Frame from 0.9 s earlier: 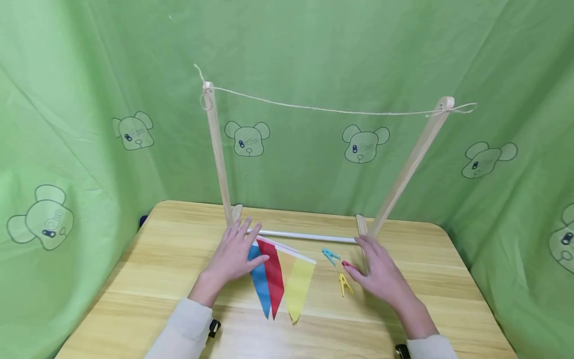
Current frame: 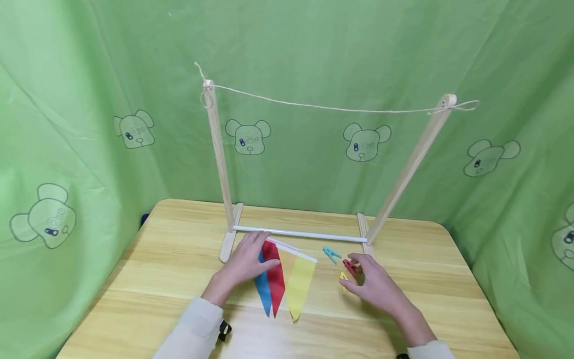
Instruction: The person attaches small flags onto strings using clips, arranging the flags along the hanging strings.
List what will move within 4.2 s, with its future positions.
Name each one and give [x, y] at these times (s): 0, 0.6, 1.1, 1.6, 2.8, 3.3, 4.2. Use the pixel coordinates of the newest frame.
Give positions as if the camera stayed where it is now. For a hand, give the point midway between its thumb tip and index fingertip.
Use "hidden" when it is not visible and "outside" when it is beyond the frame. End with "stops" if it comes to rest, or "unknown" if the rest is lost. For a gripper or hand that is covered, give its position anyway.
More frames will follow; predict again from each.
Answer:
left hand: [289, 245] [294, 245] [294, 248] [296, 248] [298, 252] stops
right hand: [358, 267] [357, 275] [354, 282] [355, 287] stops

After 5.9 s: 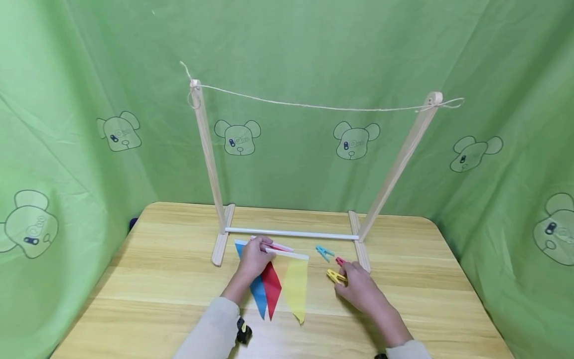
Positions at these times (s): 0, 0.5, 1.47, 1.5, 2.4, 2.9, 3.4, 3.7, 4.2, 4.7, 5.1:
yellow triangular flag: [291, 276] [292, 274] [290, 271] [290, 271] [289, 269] [285, 266] [283, 260] [283, 255] [280, 246] [282, 239] [284, 233]
yellow clothespin: [336, 276] [335, 273] [333, 266] [333, 266] [337, 256] [337, 251] [337, 245] [339, 239] [346, 229] [362, 218] [365, 212]
left hand: [289, 247] [288, 250] [286, 247] [286, 247] [286, 245] [286, 240] [283, 234] [282, 231] [280, 225] [282, 220] [283, 217]
right hand: [353, 280] [351, 276] [349, 268] [348, 267] [353, 259] [353, 252] [353, 247] [356, 241] [363, 230] [380, 220] [383, 214]

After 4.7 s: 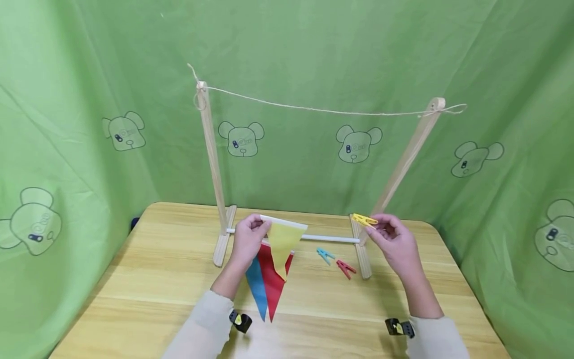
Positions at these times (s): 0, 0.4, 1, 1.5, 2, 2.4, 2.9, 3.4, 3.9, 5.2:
yellow triangular flag: [283, 240] [285, 235] [288, 229] [294, 225] [297, 218] [300, 216] [303, 214] [306, 211] [309, 209] [319, 194]
yellow clothespin: [364, 220] [367, 215] [368, 207] [370, 200] [370, 196] [371, 198] [373, 198] [374, 196] [376, 188] [389, 172]
left hand: [284, 222] [285, 218] [289, 211] [296, 206] [299, 200] [301, 198] [304, 196] [306, 195] [308, 191] [319, 176]
right hand: [382, 223] [385, 218] [386, 210] [389, 202] [390, 199] [391, 200] [392, 200] [395, 199] [397, 191] [410, 175]

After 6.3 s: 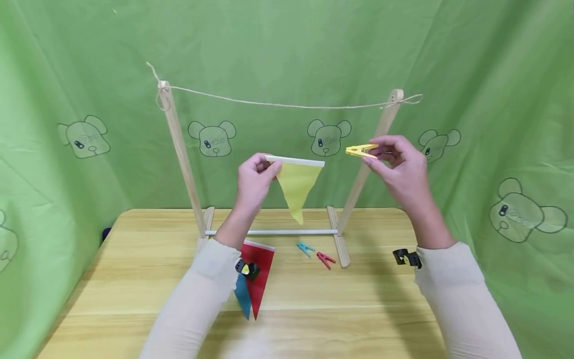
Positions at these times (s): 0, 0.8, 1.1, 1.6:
yellow triangular flag: [297, 182] [302, 174] [305, 171] [308, 165]
yellow clothespin: [361, 151] [369, 135] [372, 130] [375, 116]
left hand: [294, 163] [299, 153] [301, 149] [304, 142]
right hand: [380, 152] [389, 136] [392, 130] [395, 118]

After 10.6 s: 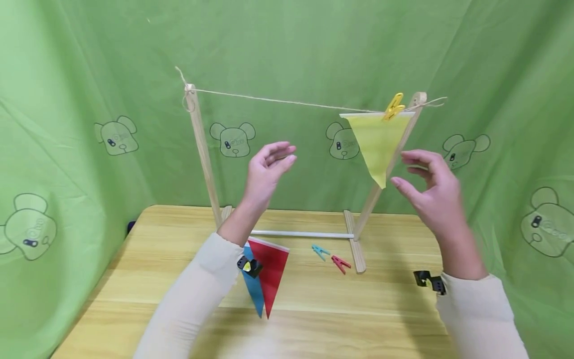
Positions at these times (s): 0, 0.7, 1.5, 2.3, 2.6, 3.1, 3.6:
left hand: [306, 151] [292, 173] [276, 194] [267, 217] [267, 225] [265, 233] [267, 237]
right hand: [411, 169] [392, 197] [374, 220] [358, 238] [354, 243] [352, 253] [350, 259]

